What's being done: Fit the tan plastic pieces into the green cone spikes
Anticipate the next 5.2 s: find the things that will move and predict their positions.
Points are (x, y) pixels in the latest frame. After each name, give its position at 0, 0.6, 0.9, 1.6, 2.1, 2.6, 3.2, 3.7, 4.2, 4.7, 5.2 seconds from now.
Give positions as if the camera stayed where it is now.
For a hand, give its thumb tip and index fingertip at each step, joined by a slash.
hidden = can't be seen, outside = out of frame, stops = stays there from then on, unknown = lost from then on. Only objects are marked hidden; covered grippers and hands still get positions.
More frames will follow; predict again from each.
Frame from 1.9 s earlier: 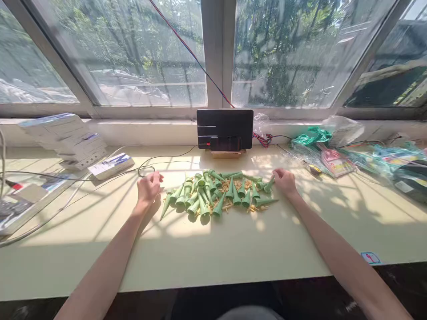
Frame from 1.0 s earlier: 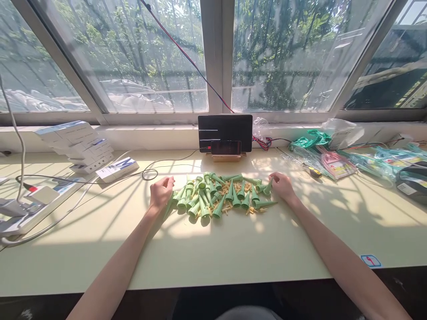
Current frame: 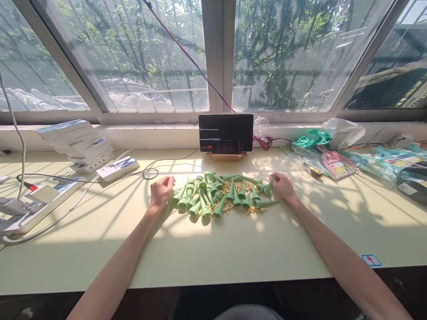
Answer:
green cone spike: (269, 188) (269, 188) (269, 188) (269, 188) (268, 186) (272, 175) (247, 192) (235, 187) (232, 183) (238, 189) (240, 190)
left hand: (174, 178)/(176, 183) (175, 178)/(176, 183) (175, 177)/(176, 183) (176, 176)/(176, 176) (231, 209)/(238, 211) (254, 215)/(257, 219) (247, 204)/(245, 191) (241, 199)/(238, 188) (241, 193)/(238, 190) (247, 201)/(243, 196) (247, 201)/(244, 195)
right hand: (270, 178)/(269, 180) (271, 176)/(270, 180) (272, 176)/(270, 179) (275, 182)/(269, 181) (268, 189)/(267, 188) (266, 178)/(266, 176) (246, 192)/(244, 182) (253, 186)/(247, 184) (256, 184)/(254, 183) (250, 210)/(254, 206) (250, 210)/(253, 209)

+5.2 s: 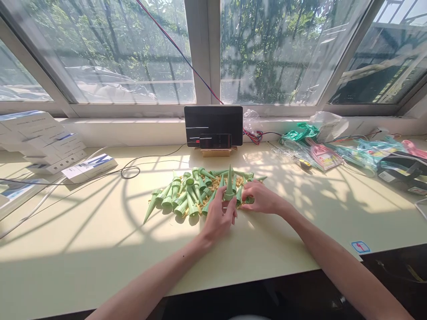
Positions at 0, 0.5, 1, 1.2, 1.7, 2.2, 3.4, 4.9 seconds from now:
small tan plastic piece: hidden hidden (242, 194) (240, 187) (238, 186) (233, 188) stops
left hand: (238, 198)/(235, 192) (238, 198)/(234, 192) (235, 197)/(230, 187) (235, 197)/(230, 188) (230, 194)/(231, 188) (230, 194)/(230, 187) (235, 196)/(232, 188) (232, 196)/(228, 184)
right hand: (241, 207)/(245, 206) (241, 203)/(245, 202) (243, 192)/(249, 194) (243, 186)/(249, 189) (239, 186)/(243, 189) (238, 190)/(239, 192) stops

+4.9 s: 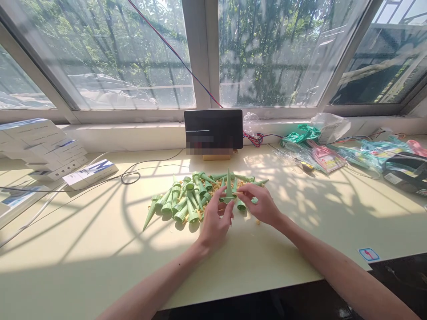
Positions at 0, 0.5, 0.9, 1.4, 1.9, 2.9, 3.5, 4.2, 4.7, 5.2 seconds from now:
right hand: (239, 194)/(238, 196) (238, 194)/(238, 196) (238, 193)/(243, 202) (237, 195)/(245, 205) (237, 196)/(244, 206) (240, 195)/(242, 202) (240, 194)/(242, 202) (243, 190)/(246, 203) stops

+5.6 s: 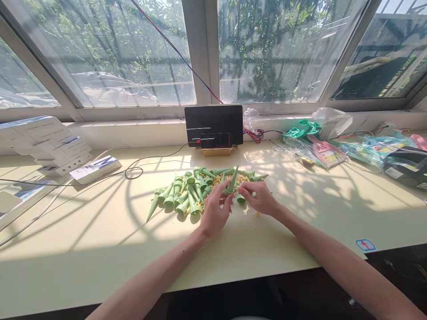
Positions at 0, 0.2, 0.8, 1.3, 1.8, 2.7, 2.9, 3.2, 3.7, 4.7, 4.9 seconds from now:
green cone spike: (232, 183) (232, 183) (232, 183) (229, 182) (229, 185) (231, 188) (231, 188) (230, 188) (231, 189) (233, 192) (233, 192)
left hand: (233, 194)/(233, 182) (234, 194)/(233, 183) (233, 194)/(232, 183) (233, 193)/(229, 181) (234, 195)/(232, 182) (238, 198)/(235, 183) (238, 198)/(236, 183) (238, 199)/(235, 184) (235, 200)/(234, 185) stops
right hand: (238, 189)/(247, 198) (238, 188)/(247, 199) (236, 190)/(244, 199) (237, 188)/(239, 194) (236, 189)/(240, 197) (236, 192)/(236, 198) (236, 192)/(232, 191) (236, 191)/(231, 192) (237, 192)/(232, 194) (236, 198)/(242, 203) (236, 199)/(241, 203)

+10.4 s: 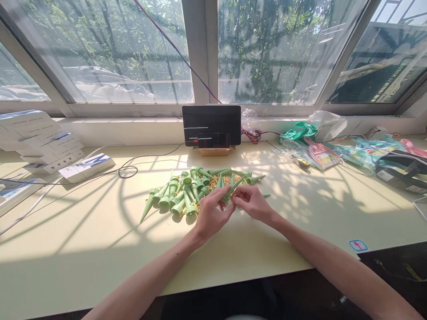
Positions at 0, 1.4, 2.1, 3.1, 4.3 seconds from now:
green cone spike: (230, 192) (231, 183) (224, 188) (227, 182) (228, 193)
left hand: (233, 203)/(234, 187) (233, 194)/(232, 187) (239, 198)/(237, 208) (233, 194)/(226, 179) (234, 199)/(233, 189)
right hand: (232, 198)/(239, 204) (232, 195)/(239, 198) (235, 199)/(244, 202) (240, 183)/(242, 193) (241, 182)/(243, 189)

